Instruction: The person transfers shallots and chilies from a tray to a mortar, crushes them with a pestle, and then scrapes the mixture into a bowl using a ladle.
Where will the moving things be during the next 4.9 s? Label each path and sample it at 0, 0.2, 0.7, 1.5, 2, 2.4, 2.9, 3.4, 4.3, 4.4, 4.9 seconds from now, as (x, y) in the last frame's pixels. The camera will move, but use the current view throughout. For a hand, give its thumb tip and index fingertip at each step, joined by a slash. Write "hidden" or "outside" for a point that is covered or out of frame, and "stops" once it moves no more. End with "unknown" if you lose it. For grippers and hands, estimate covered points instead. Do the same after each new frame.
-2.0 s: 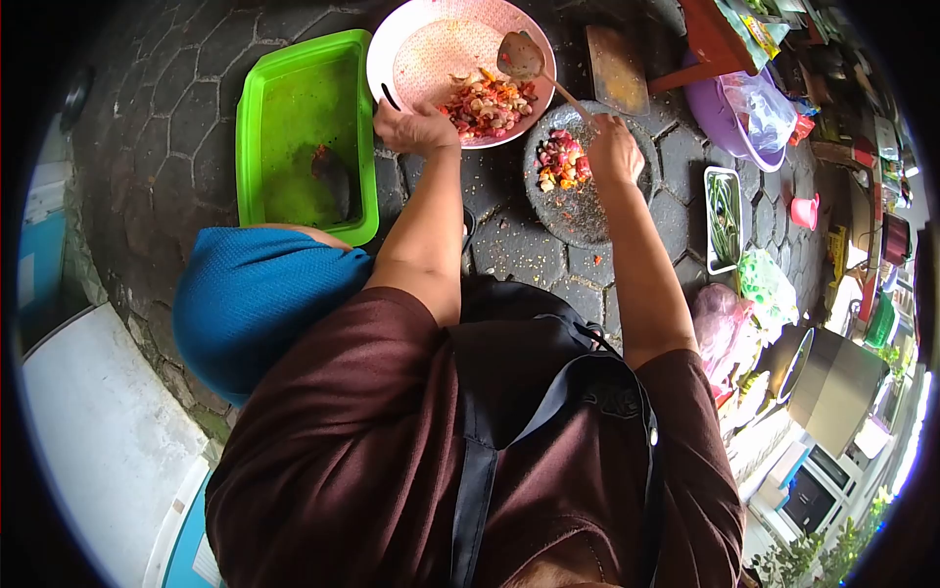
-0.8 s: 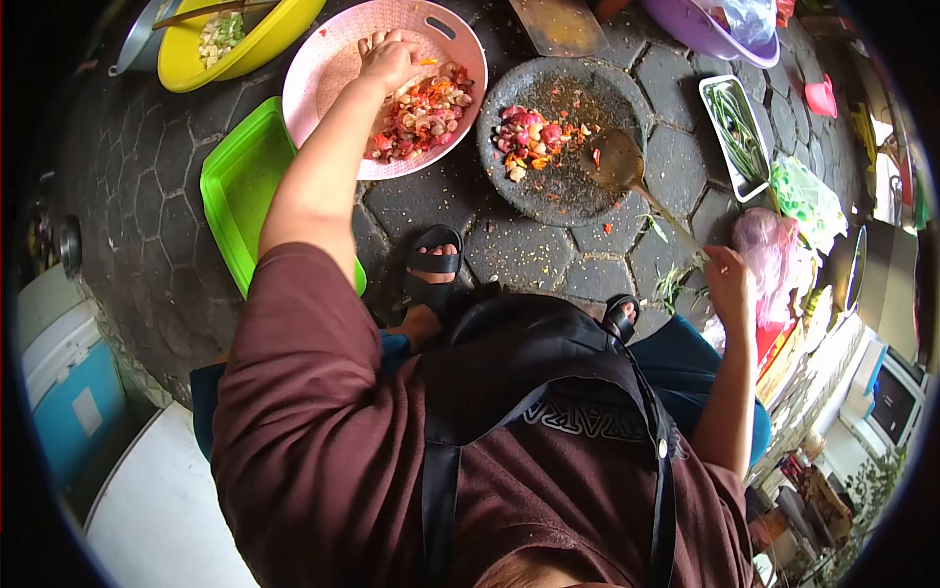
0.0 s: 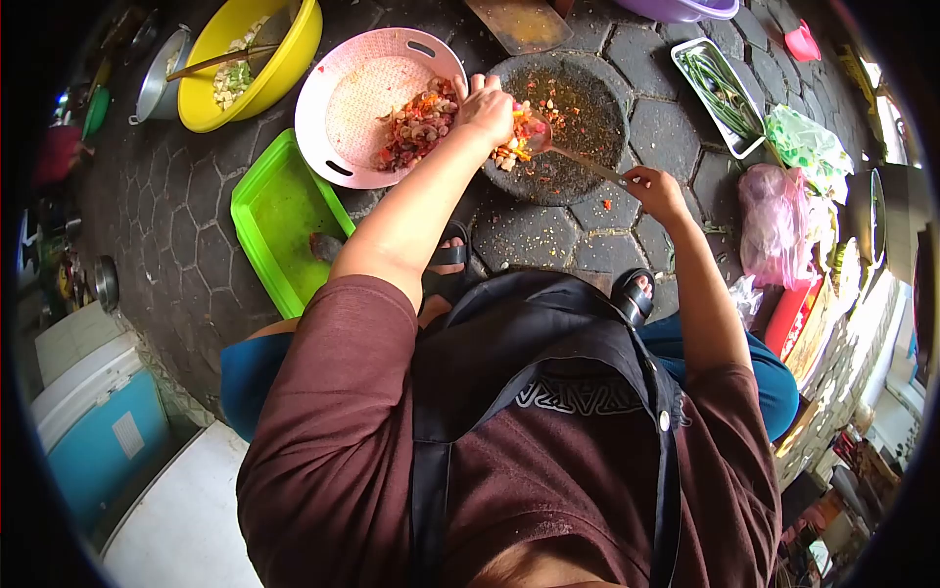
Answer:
long metal ladle: (576, 157) (591, 154) (579, 112) (440, 141) (445, 153) stops
dark stone pestle: (327, 247) (327, 247) (327, 247) (334, 248) (361, 181) (500, 140) (539, 137) (549, 121) (516, 139) (526, 133) (524, 133)
left hand: (507, 111)/(505, 110) (521, 130)/(518, 132) (345, 122)/(340, 111) (353, 255)/(345, 266) (368, 216)/(371, 205) (444, 213)/(450, 193) (441, 224)/(456, 213) (440, 224)/(453, 215) (435, 229)/(449, 220) stops
right hand: (630, 188)/(628, 178) (652, 194)/(651, 184) (649, 162)/(644, 143) (503, 176)/(478, 155) (381, 201)/(399, 186) (492, 156)/(512, 149) (551, 142)/(572, 128) (550, 126)/(566, 111) (523, 152)/(532, 127) (538, 139)/(548, 118) (534, 138)/(542, 113)

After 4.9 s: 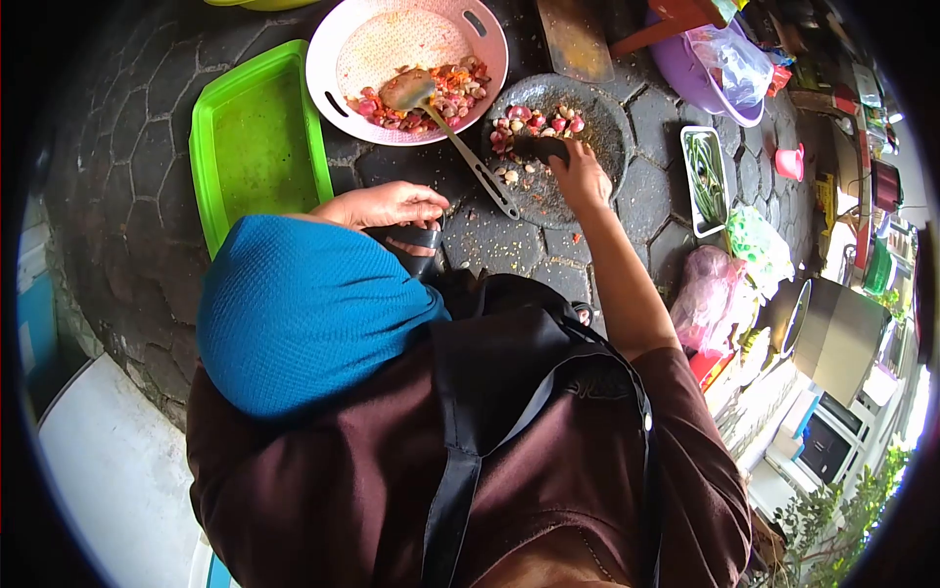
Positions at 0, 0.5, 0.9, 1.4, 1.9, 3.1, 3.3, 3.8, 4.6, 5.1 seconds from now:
dark stone pestle: (543, 148) (572, 147) (561, 152) (535, 150) (546, 148) (505, 131) (448, 104) (370, 121) (260, 182) (271, 175)
left hand: (441, 211)/(448, 207) (437, 213)/(444, 210) (439, 211)/(447, 210) (436, 212)/(442, 211) (435, 214)/(442, 212) (430, 216)/(437, 215) (424, 179)/(439, 182) (372, 133)/(386, 131) (270, 196)/(247, 198) (357, 162)/(353, 155)
right hand: (557, 159)/(571, 140) (580, 157)/(598, 140) (571, 165)/(586, 147) (538, 163)/(552, 144) (550, 159)/(565, 142) (530, 129)/(529, 126) (458, 124)/(480, 90) (392, 169)/(396, 138) (490, 181)/(489, 167) (496, 179)/(497, 144)

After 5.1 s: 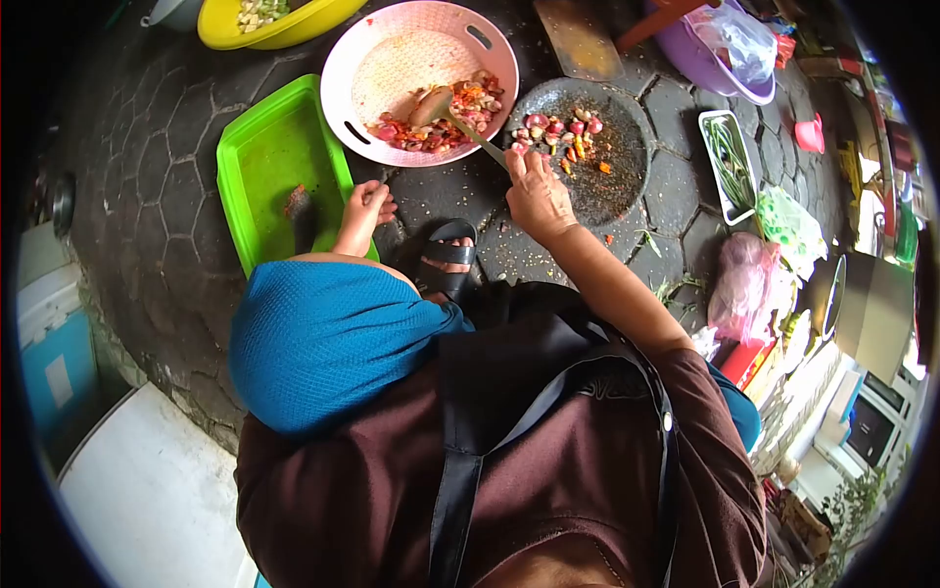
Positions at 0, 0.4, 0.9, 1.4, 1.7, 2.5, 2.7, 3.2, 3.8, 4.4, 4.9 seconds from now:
round pink plastic tray: (420, 82) (420, 82) (420, 84) (414, 92) (408, 107) (403, 143) (402, 143) (404, 143) stops
long metal ladle: (474, 135) (585, 150) (606, 189) (608, 156) (637, 205) (684, 179) (699, 189) (620, 186) (599, 167) (689, 170) (583, 144)
left hand: (384, 187)/(379, 181) (378, 155)/(385, 148) (382, 153)/(387, 144) (376, 167)/(372, 146) (360, 183)/(359, 162) (340, 217)/(338, 197) (342, 217)/(338, 196) (344, 216)/(338, 193) (346, 214)/(339, 192) (348, 213)/(341, 190) (349, 209)/(341, 184)
right hand: (521, 190)/(517, 156) (625, 209)/(621, 184) (665, 248)/(655, 225) (658, 220)/(653, 195) (682, 258)/(675, 234) (728, 230)/(717, 213) (752, 204)/(737, 197) (674, 208)/(666, 197) (652, 194)/(642, 176) (742, 191)/(736, 180) (652, 155)/(645, 143)

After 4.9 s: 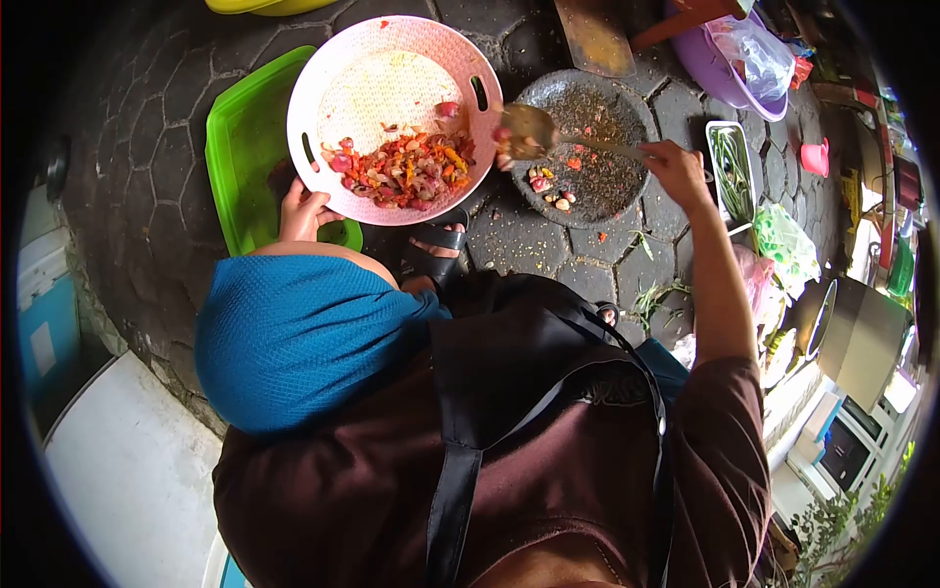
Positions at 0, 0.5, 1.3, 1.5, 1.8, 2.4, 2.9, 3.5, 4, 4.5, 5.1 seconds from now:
long metal ladle: (577, 141) (626, 141) (570, 171) (667, 178) (611, 172) (657, 156) (641, 150) (581, 177) (618, 165) (710, 188) (568, 137)
left hand: (326, 194)/(320, 167) (327, 194)/(322, 169) (331, 201)/(325, 173) (330, 201)/(323, 172) (330, 202)/(323, 171) (331, 197)/(324, 169) (331, 198)/(323, 166) (331, 193)/(323, 162) (336, 168)/(323, 151) (334, 175)/(321, 147) (329, 188)/(320, 155)
right hand: (649, 161)/(643, 148) (703, 181)/(698, 165) (649, 214)/(638, 193) (721, 214)/(713, 203) (672, 204)/(665, 192) (710, 189)/(704, 177) (712, 186)/(705, 171) (655, 215)/(650, 201) (677, 195)/(668, 185) (759, 205)/(753, 201) (646, 197)/(650, 180)

